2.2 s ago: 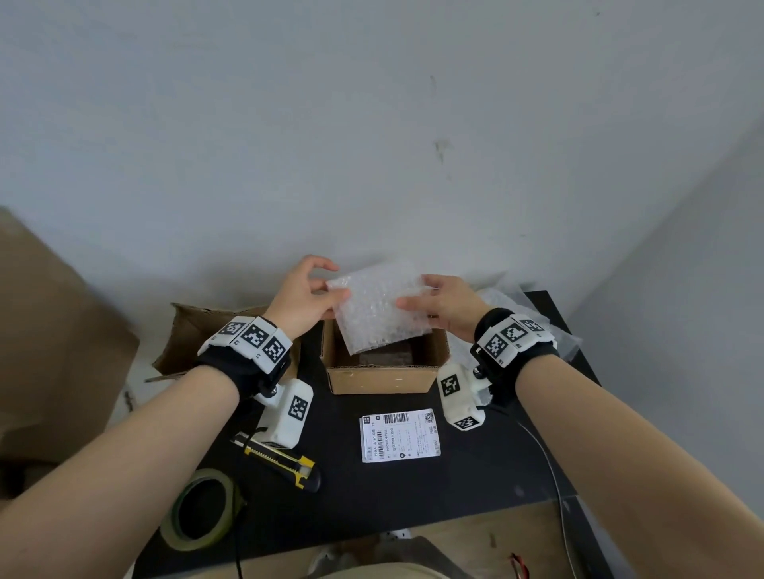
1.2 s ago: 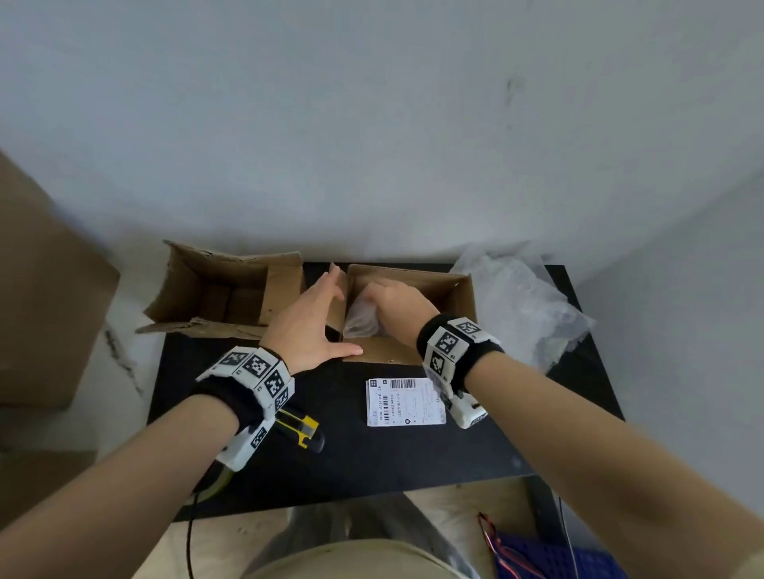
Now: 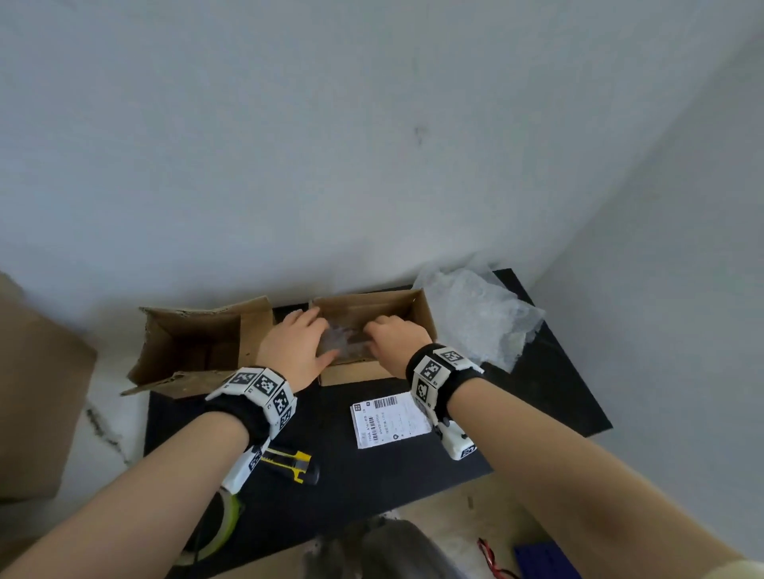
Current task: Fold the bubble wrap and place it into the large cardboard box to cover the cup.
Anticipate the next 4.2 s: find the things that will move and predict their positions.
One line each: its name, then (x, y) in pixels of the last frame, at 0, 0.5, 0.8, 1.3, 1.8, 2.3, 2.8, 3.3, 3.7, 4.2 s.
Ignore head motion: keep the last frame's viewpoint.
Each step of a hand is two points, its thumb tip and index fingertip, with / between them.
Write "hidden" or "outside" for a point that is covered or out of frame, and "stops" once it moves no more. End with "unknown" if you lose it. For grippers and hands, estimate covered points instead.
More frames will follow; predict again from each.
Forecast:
bubble wrap sheet: (472, 310) (472, 310) (472, 310) (466, 305) (475, 302) (496, 289) (439, 294) (398, 314) (375, 329) (353, 323)
left hand: (340, 348)/(332, 322) (457, 311)/(452, 302) (491, 326)/(486, 315) (473, 355)/(468, 330) (473, 325)/(469, 325) (480, 262)/(482, 267) (415, 243)/(425, 251) (362, 309)/(336, 273) (328, 304)/(324, 290) (342, 306)/(340, 295)
right hand: (371, 339)/(366, 328) (479, 314)/(476, 303) (510, 324)/(504, 313) (489, 352)/(485, 326) (493, 343)/(489, 316) (510, 299)/(537, 264) (465, 303)/(468, 305) (442, 304)/(443, 291) (424, 309)/(422, 290) (382, 279)/(391, 260)

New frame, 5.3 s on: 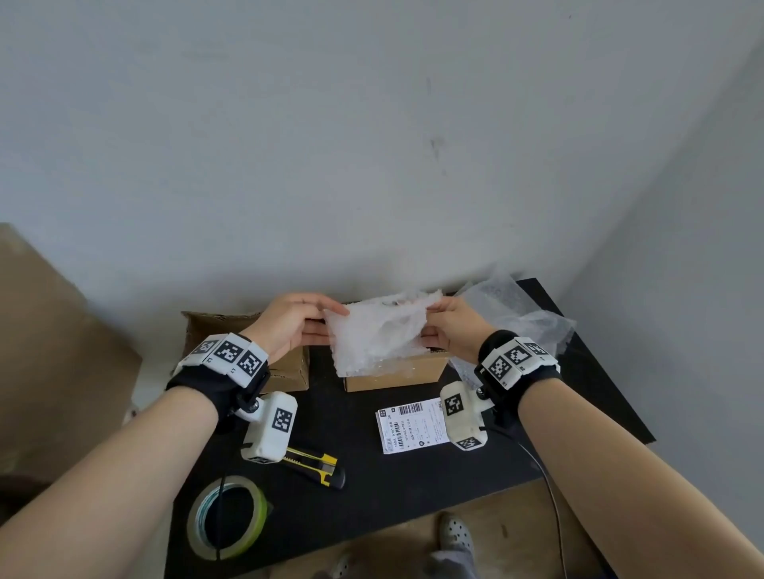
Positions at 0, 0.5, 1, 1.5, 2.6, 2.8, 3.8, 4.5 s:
bubble wrap sheet: (380, 331) (373, 308) (401, 317) (436, 321) (421, 327) (425, 331) (423, 334) hidden
left hand: (324, 312)/(348, 314) (351, 307)/(333, 273) (377, 315)/(368, 292) (386, 359)/(378, 331) (393, 366)/(374, 338) (393, 371)/(371, 335) (392, 370)/(368, 342) (493, 320)/(496, 303)
right hand: (412, 321)/(401, 317) (410, 280)/(415, 270) (411, 314)/(414, 308) (444, 312)/(442, 296) (424, 360)/(417, 333) (403, 356)/(419, 350) (397, 356)/(411, 345) (524, 322)/(524, 302)

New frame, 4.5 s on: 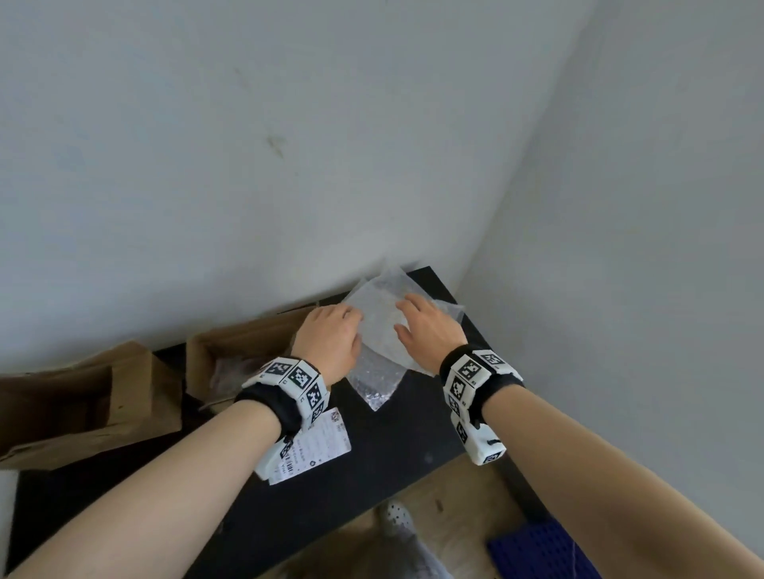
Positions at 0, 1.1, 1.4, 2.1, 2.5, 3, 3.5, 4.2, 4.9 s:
bubble wrap sheet: (388, 313) (399, 311) (415, 302) (343, 273) (286, 290) (257, 344) (217, 334) (242, 345) (239, 316)
left hand: (362, 328)/(366, 308) (391, 340)/(392, 334) (387, 312)/(396, 306) (290, 281)/(269, 254) (230, 300)/(225, 307) (173, 326)/(195, 320) (175, 325)/(163, 324) (199, 353)/(209, 336) (180, 310)/(185, 298)
right hand: (397, 323)/(398, 301) (432, 339)/(423, 320) (440, 282)/(440, 275) (379, 274)/(376, 268) (340, 279)/(334, 272) (329, 289)/(315, 293) (274, 304)/(290, 261) (295, 327)/(285, 317) (272, 313)/(296, 284)

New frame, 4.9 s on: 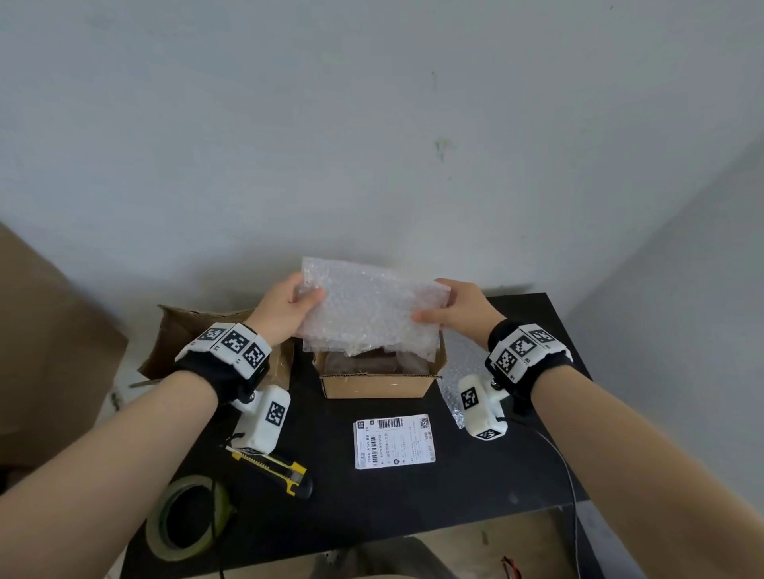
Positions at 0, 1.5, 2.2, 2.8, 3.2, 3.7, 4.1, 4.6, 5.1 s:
bubble wrap sheet: (371, 308) (385, 333) (384, 338) (374, 337) (373, 337) (373, 340) (372, 340) (391, 348) (391, 348)
left hand: (323, 290)/(326, 279) (335, 338)/(347, 345) (358, 364)/(365, 337) (353, 365)/(365, 333) (355, 366)/(357, 334) (364, 356)/(354, 339) (362, 369)/(346, 359) (385, 351)/(383, 334) (494, 363)/(496, 351)
right hand: (404, 313)/(422, 287) (429, 335)/(413, 330) (430, 345)/(421, 342) (399, 358)/(399, 336) (381, 353)/(378, 327) (372, 353)/(375, 334) (382, 363)/(376, 346) (416, 354)/(419, 334) (511, 360)/(513, 339)

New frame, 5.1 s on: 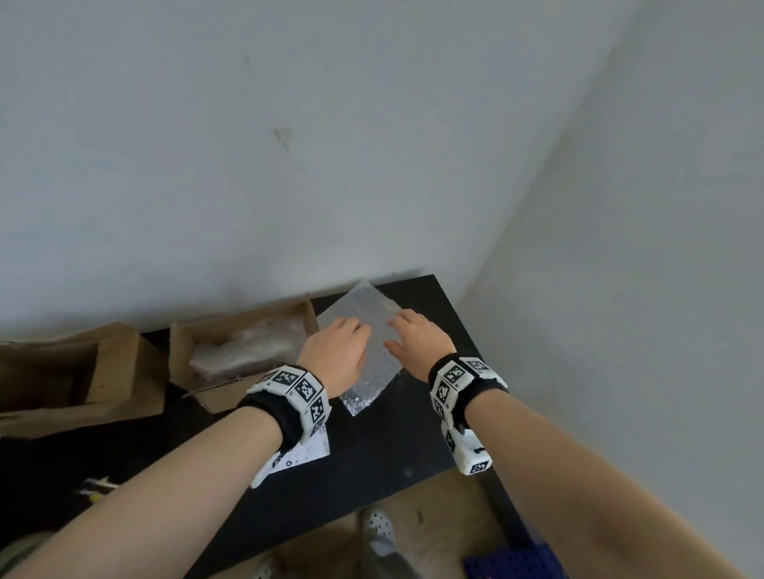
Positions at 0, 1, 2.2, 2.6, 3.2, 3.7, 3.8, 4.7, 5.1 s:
bubble wrap sheet: (368, 340) (386, 347) (417, 318) (361, 282) (231, 330) (244, 318) (246, 305) (255, 330) (256, 340)
left hand: (365, 345)/(368, 333) (386, 391)/(398, 367) (387, 311)/(390, 297) (320, 280)/(323, 271) (159, 394)/(186, 376) (178, 364)/(198, 345) (184, 337)/(197, 316) (187, 398)/(213, 381) (215, 379)/(227, 376)
right hand: (385, 339)/(388, 320) (400, 362)/(403, 329) (447, 311)/(445, 304) (406, 268)/(402, 263) (312, 358)/(288, 350) (304, 341)/(294, 335) (305, 339)/(300, 331) (311, 351)/(293, 356) (309, 356)/(297, 365)

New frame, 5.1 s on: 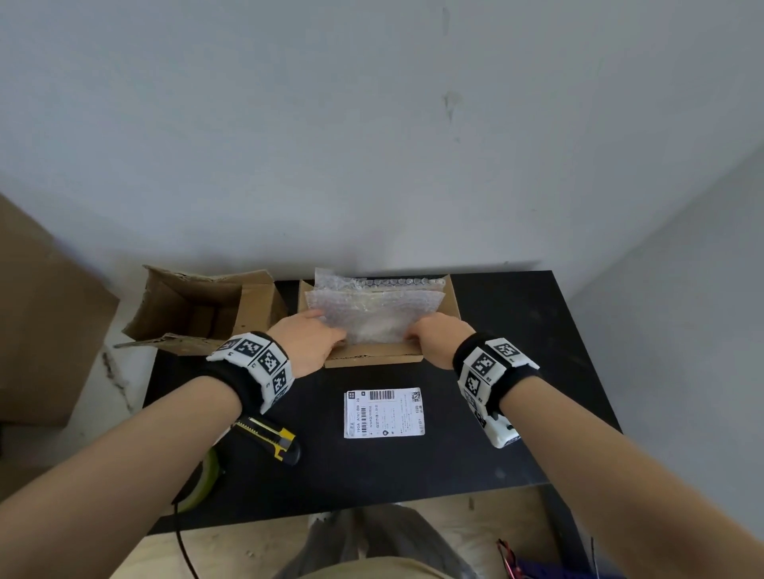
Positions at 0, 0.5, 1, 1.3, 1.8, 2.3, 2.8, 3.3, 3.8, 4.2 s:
left hand: (337, 341)/(345, 340) (337, 327)/(356, 303) (319, 324)/(333, 315) (331, 345)/(346, 342) (361, 349)/(337, 352) (379, 344)/(364, 329) (378, 351)/(376, 319) (374, 356)/(366, 336) (363, 350)/(364, 322) (371, 352)/(369, 339)
right hand: (423, 337)/(407, 343) (422, 319)/(407, 286) (432, 339)/(417, 330) (428, 338)/(406, 331) (399, 340)/(407, 352) (406, 339)/(407, 326) (395, 320)/(406, 317) (375, 335)/(377, 303) (395, 330)/(393, 300) (395, 341)/(383, 338)

